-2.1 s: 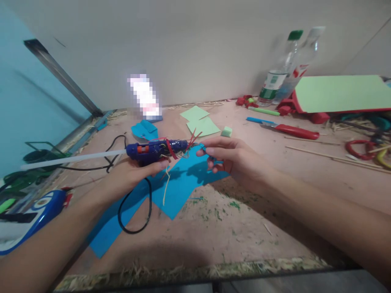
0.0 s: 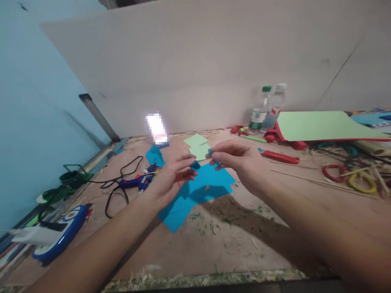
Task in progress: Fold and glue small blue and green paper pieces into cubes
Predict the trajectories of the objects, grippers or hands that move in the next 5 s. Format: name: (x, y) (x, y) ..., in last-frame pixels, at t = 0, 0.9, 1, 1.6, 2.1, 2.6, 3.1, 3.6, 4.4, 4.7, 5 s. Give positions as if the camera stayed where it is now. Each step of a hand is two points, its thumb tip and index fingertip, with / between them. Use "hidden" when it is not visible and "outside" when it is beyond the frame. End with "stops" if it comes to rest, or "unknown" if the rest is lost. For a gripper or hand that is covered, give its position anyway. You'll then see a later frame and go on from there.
small blue paper strip: (210, 152) (199, 169) (199, 169) (201, 167) (203, 167) (202, 167) (201, 170) hidden hidden hidden hidden
left hand: (199, 157)/(199, 157) (200, 163)/(199, 172) (201, 163)/(201, 172) (201, 164)/(203, 170) (203, 169)/(204, 169) (199, 167)/(202, 167) (199, 169)/(200, 166) (200, 168)/(198, 167) (200, 168)/(198, 167) (197, 164)/(193, 165) (197, 163)/(193, 166)
right hand: (209, 155)/(211, 153) (205, 172)/(199, 177) (205, 172)/(199, 178) (205, 171)/(199, 174) (205, 170)/(204, 172) (211, 170)/(201, 172) (210, 176)/(204, 186) (208, 175)/(199, 181) (209, 175)/(199, 180) (202, 178)/(193, 174) (205, 176)/(198, 179)

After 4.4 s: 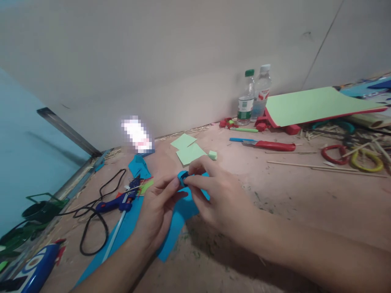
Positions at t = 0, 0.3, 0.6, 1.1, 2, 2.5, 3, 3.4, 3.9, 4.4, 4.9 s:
small blue paper cube: (183, 177) (179, 177) (179, 178) (182, 179) (181, 174) (179, 175) (174, 174) (173, 173) (175, 174) (176, 174) (179, 178)
small blue paper strip: hidden hidden hidden hidden hidden hidden (180, 182) (180, 180) (186, 175) (186, 174) (189, 173)
left hand: (183, 178)/(182, 176) (177, 175)/(174, 175) (177, 173)/(176, 176) (180, 175)/(176, 178) (179, 176)/(175, 175) (177, 174)/(174, 173) (173, 173)/(169, 171) (172, 173)/(168, 170) (171, 172)/(168, 172) (174, 172)/(170, 173) (179, 177)/(175, 170)
right hand: (194, 185)/(184, 193) (186, 189)/(176, 186) (189, 187)/(183, 191) (192, 188)/(184, 192) (189, 188)/(186, 197) (187, 188)/(175, 183) (189, 188)/(178, 187) (188, 186)/(181, 187) (198, 175)/(192, 179) (200, 174)/(189, 172) (206, 158)/(202, 160)

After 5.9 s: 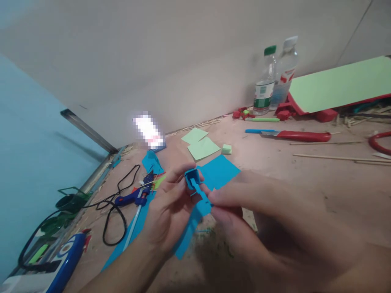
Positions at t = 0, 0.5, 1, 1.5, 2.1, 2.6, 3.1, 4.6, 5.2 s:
small blue paper cube: (192, 180) (192, 179) (184, 175) (192, 178) (191, 178) (189, 177) (194, 179) stops
small blue paper strip: (202, 197) (201, 176) (190, 192) (193, 188) (196, 183) hidden hidden hidden hidden
left hand: (192, 179)/(193, 165) (191, 177)/(192, 167) (182, 171)/(185, 161) (191, 173)/(192, 165) (190, 173)/(192, 166) (190, 172)/(191, 165) (194, 175)/(195, 167) (195, 177)/(195, 169) (192, 171)/(188, 175)
right hand: (222, 200)/(214, 210) (202, 173)/(200, 173) (189, 205)/(183, 183) (201, 192)/(194, 191) (192, 180)/(197, 181) (200, 180)/(193, 176) (199, 178)/(200, 183) (201, 182)/(200, 187) (203, 179)/(196, 185)

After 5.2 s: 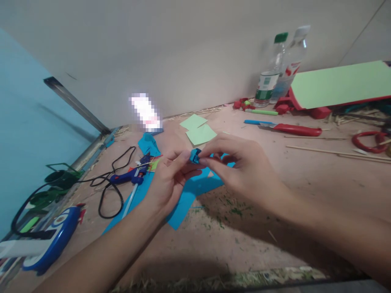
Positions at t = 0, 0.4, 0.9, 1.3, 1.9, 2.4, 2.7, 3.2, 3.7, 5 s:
small blue paper cube: (195, 156) (196, 157) (200, 158) (197, 160) (199, 161) (194, 157) (190, 152) (191, 156) (200, 175) hidden
left hand: (196, 149)/(190, 155) (198, 149)/(194, 156) (201, 150)/(198, 156) (199, 150)/(198, 160) (201, 150)/(200, 163) (193, 148)/(191, 153) (188, 144)/(185, 150) (195, 152)/(191, 148) (202, 183)/(199, 179) (190, 173)/(192, 178)
right hand: (205, 159)/(199, 163) (205, 159)/(200, 163) (206, 159)/(208, 160) (205, 161)/(195, 162) (207, 163)/(199, 165) (200, 163)/(195, 152) (197, 161)/(203, 161) (200, 159)/(207, 158) (194, 164)/(206, 157) (184, 182)/(192, 181)

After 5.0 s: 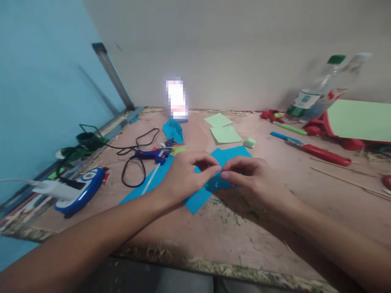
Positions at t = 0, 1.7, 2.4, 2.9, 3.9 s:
blue hot glue gun: (153, 155) (165, 157) (177, 170) stops
small blue paper cube: hidden (241, 174) (234, 183) (233, 186) (230, 187)
small blue paper strip: (221, 172) (230, 162) (221, 174) (220, 174) (220, 177)
left hand: (222, 168)/(223, 173) (182, 166)/(178, 162) (192, 185)/(193, 176) (192, 183)/(192, 179) (192, 184)/(194, 171)
right hand: (217, 175)/(222, 176) (229, 161)/(228, 164) (220, 174)/(222, 174) (221, 174)/(221, 174) (219, 176)/(221, 177)

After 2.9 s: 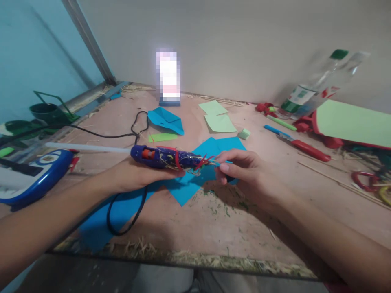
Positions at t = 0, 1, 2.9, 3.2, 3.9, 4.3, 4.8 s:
blue hot glue gun: (166, 158) (169, 159) (140, 147) stops
small blue paper cube: (231, 177) (228, 179) (265, 142) (271, 140) (284, 134) (280, 137) (281, 144)
small blue paper strip: (218, 164) (217, 168) (257, 123) (264, 121) (282, 116) (278, 117) (273, 121)
small green paper cube: (244, 133) (244, 133) (244, 133) (244, 133) (244, 133) (247, 136) (218, 134)
left hand: (184, 172)/(183, 168) (184, 174)/(187, 159) unknown
right hand: (218, 164)/(218, 164) (217, 167)/(217, 167) (257, 129)/(258, 127) unknown

